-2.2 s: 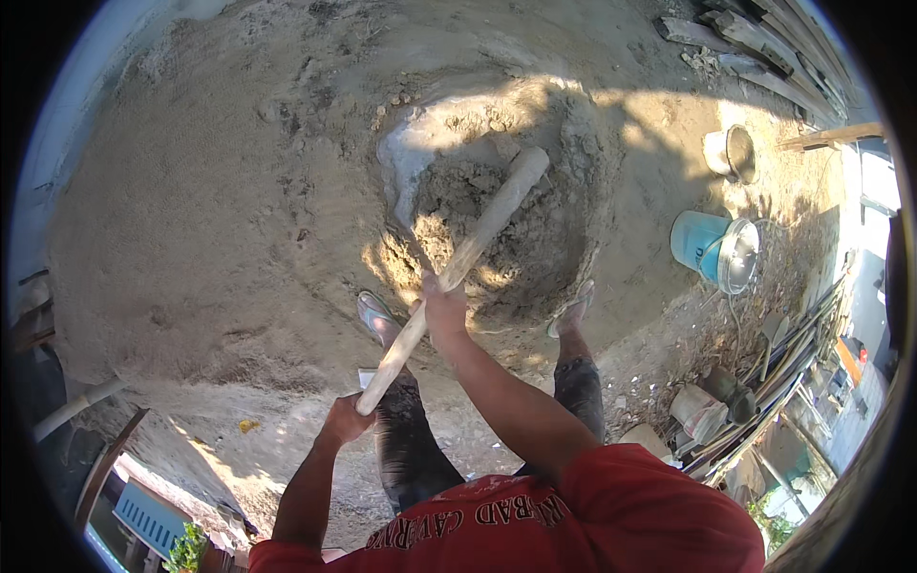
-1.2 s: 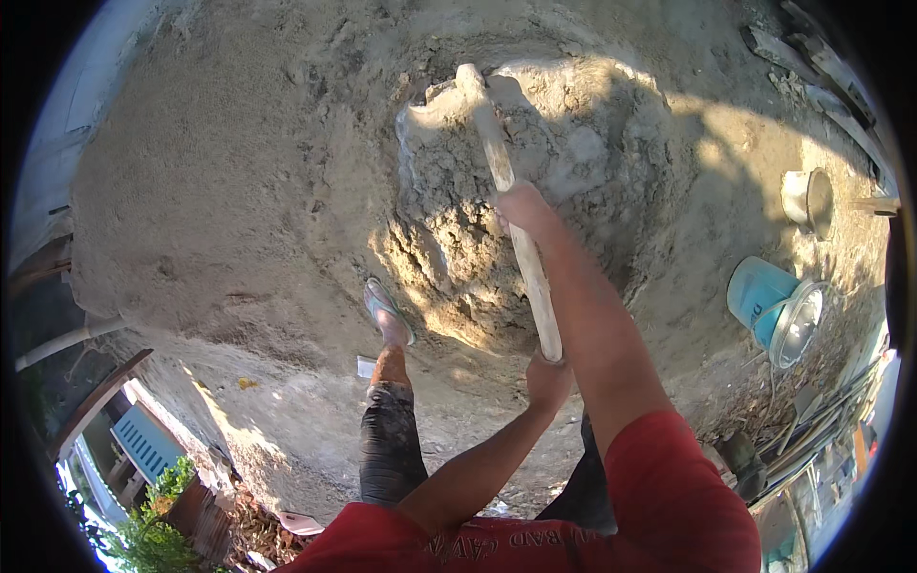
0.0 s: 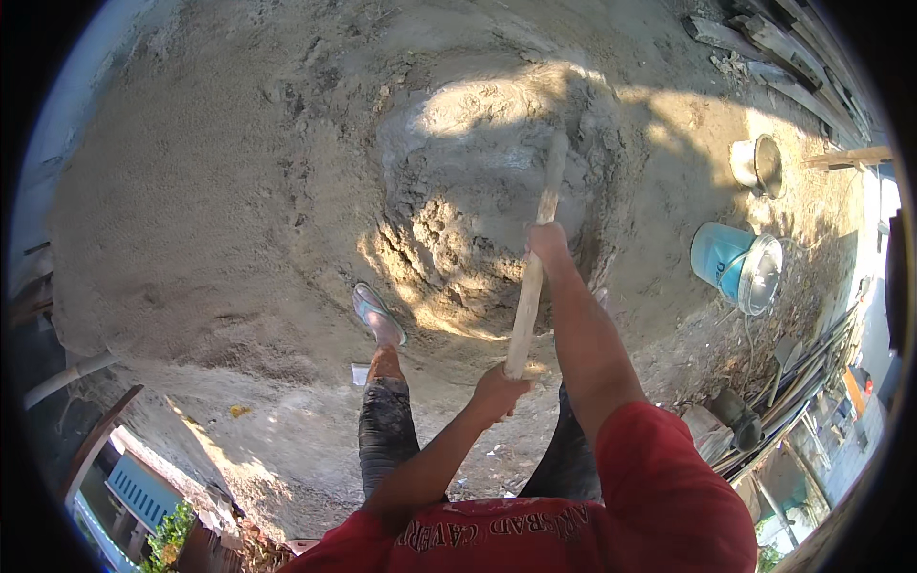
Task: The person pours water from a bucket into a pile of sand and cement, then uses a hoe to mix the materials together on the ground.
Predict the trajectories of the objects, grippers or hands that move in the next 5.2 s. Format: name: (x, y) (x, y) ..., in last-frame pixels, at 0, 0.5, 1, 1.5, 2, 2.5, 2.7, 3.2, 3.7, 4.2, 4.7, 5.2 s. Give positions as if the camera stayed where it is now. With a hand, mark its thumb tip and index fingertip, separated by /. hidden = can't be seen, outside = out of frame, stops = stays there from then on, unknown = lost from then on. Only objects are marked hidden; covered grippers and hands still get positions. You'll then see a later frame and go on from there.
wooden-handled hoe: (543, 229) (443, 318) (442, 264) (528, 158) (542, 231) (508, 146) (531, 122) (550, 108) (533, 121) (521, 115) (493, 130) (515, 127)
left hand: (524, 383)/(509, 377) (291, 406)/(293, 382) (446, 438)/(432, 439) (596, 345)/(589, 351) (592, 249)/(592, 259) (572, 98)/(574, 102) (575, 79)/(574, 83) (583, 43)/(586, 52) (505, 51)/(510, 54) (483, 20)/(491, 14) outside outside
right hand: (520, 219)/(523, 230) (432, 292)/(429, 298) (433, 268)/(443, 275) (618, 302)/(606, 282) (751, 353)/(747, 356) (797, 208)/(796, 211) (810, 123)/(808, 128) outside unknown

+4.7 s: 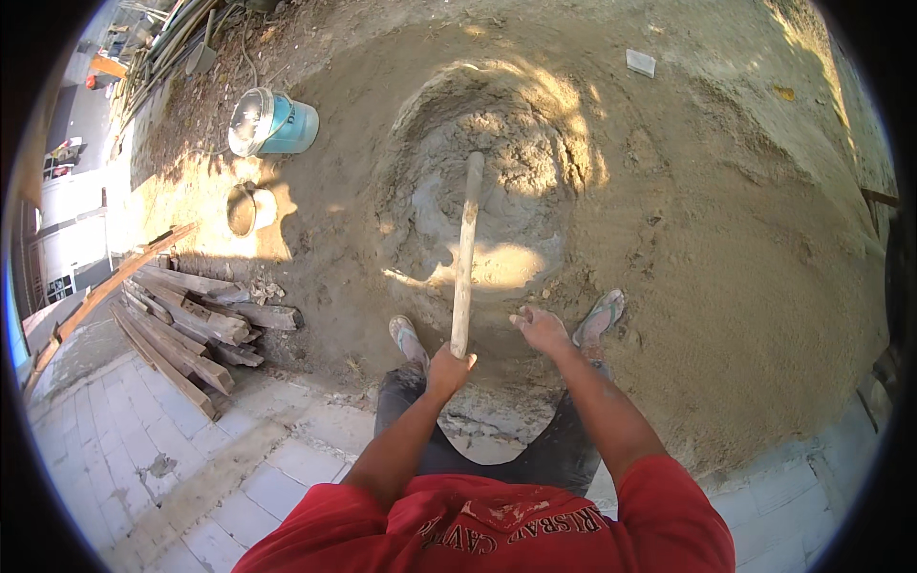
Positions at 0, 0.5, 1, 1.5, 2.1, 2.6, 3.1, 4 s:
wooden-handled hoe: (467, 241) (451, 240) (453, 262) (460, 196) (489, 163) (497, 218) (446, 248) (385, 286)
left hand: (471, 356)/(454, 354) (427, 373)/(422, 366) (468, 402)/(463, 403) (456, 323)/(451, 324) (470, 302)/(467, 299) (464, 386)/(460, 378) (397, 393)/(395, 390) (272, 310)/(274, 302)
right hand: (513, 319)/(525, 313) (422, 251)/(431, 253) (452, 278)/(466, 275) (442, 200)/(452, 203) (478, 167)/(489, 171) (465, 240)/(482, 235) (436, 259)/(446, 265) (390, 271)/(389, 277)

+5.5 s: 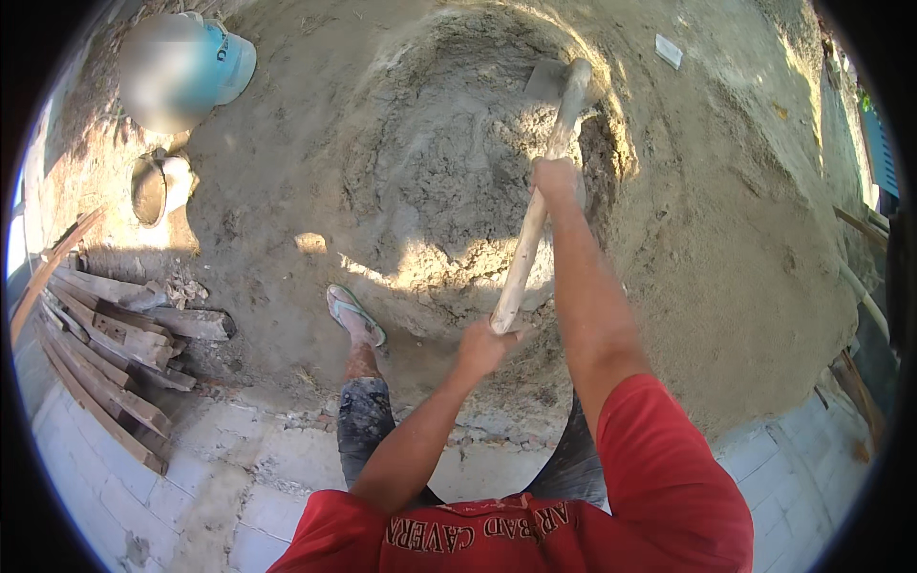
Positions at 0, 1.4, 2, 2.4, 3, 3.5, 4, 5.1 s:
wooden-handled hoe: (550, 169) (466, 241) (483, 254) (563, 183) (453, 376) (554, 182) (514, 220) hidden
left hand: (517, 344)/(499, 340) (454, 423)/(442, 418) (532, 423)/(522, 424) (526, 382)/(513, 370) (380, 504)/(373, 495) (512, 369)/(498, 358) (340, 441)/(351, 416) (107, 343)/(114, 343)
right hand: (532, 176)/(540, 184) (445, 253)/(461, 261) (476, 272)/(494, 267) (540, 199)/(549, 208) (427, 368)/(435, 372) (524, 202)/(540, 204) (491, 352)/(507, 295) (84, 142)/(97, 136)

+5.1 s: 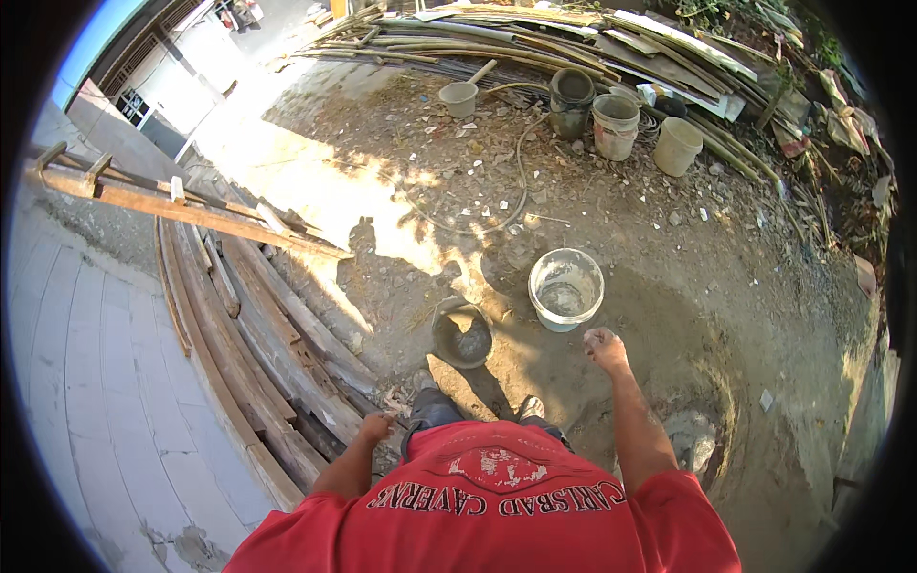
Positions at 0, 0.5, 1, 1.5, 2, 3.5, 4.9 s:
wooden-handled hoe: hidden (690, 523) (690, 523) (690, 523) (690, 523) (690, 523) (693, 484)
left hand: (400, 418)/(402, 422) (389, 276)/(392, 276) (492, 310)/(495, 310) (482, 346)/(480, 342) (528, 371)/(527, 369) (717, 335)/(714, 328) (697, 413)/(691, 406)
right hand: (591, 340)/(593, 342) (518, 489)/(511, 495) (438, 485)/(437, 485) (415, 486)/(416, 487) (423, 460)/(422, 460) (718, 396)/(709, 400) (703, 466)/(698, 457)

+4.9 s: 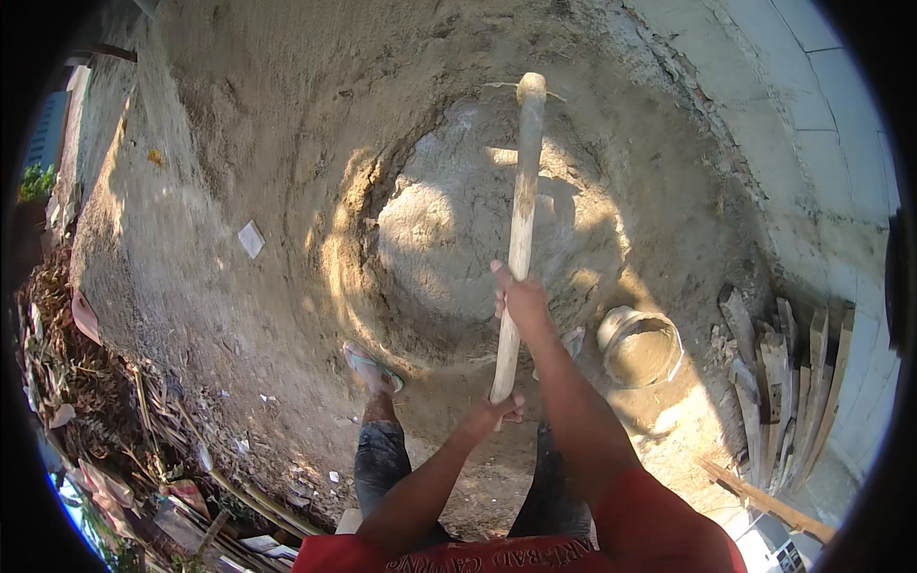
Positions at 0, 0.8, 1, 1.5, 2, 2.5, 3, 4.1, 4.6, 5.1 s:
wooden-handled hoe: (521, 229) (585, 345) (673, 413) (689, 436) (676, 425) (515, 178) (513, 306) (666, 416) (640, 360) (521, 285)
left hand: (520, 397)/(518, 397) (651, 477)/(671, 481) (739, 563)/(737, 564) (541, 525)/(537, 503) (511, 490)/(502, 464) (522, 339)/(508, 338) (535, 386)/(536, 398) (499, 452)/(509, 429) (523, 517)/(510, 494) (529, 394)/(517, 402)
right hand: (496, 265)/(503, 286) (561, 269)/(561, 273) (652, 337)/(643, 343) (655, 409)/(652, 411) (630, 411)/(628, 419) (504, 169)/(504, 182) (487, 248)/(488, 251) (631, 398)/(630, 402) (589, 369)/(589, 376) (510, 255)/(512, 260)

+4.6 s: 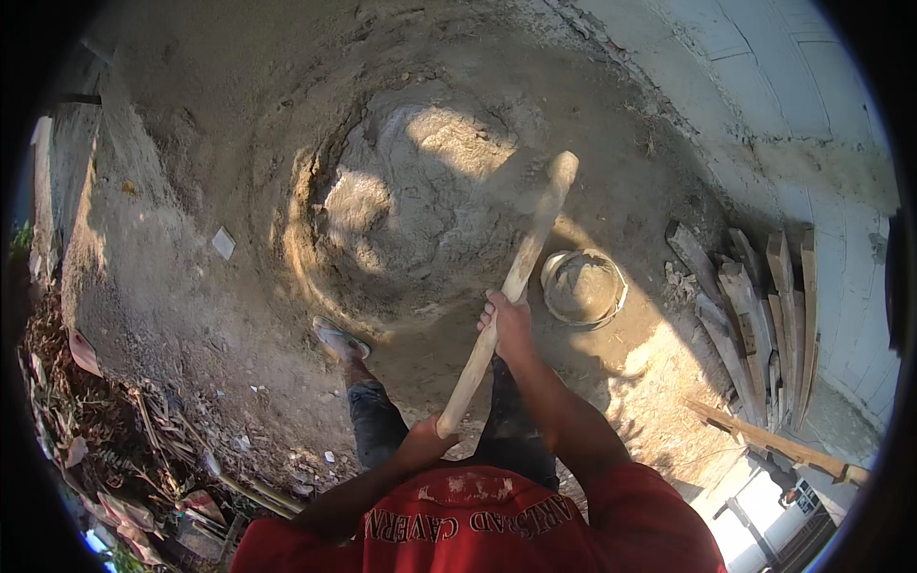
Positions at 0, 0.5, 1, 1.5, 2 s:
wooden-handled hoe: (520, 272) (429, 235) (499, 279) (614, 376) (596, 342)
left hand: (463, 439)/(451, 421) (441, 320)/(434, 330) (538, 332)/(543, 347) (600, 494)/(598, 488) (442, 385)/(441, 365)
right hand: (491, 293)/(493, 299) (425, 215)/(428, 219) (489, 222)/(487, 222) (608, 319)/(600, 324) (575, 328)/(574, 334)

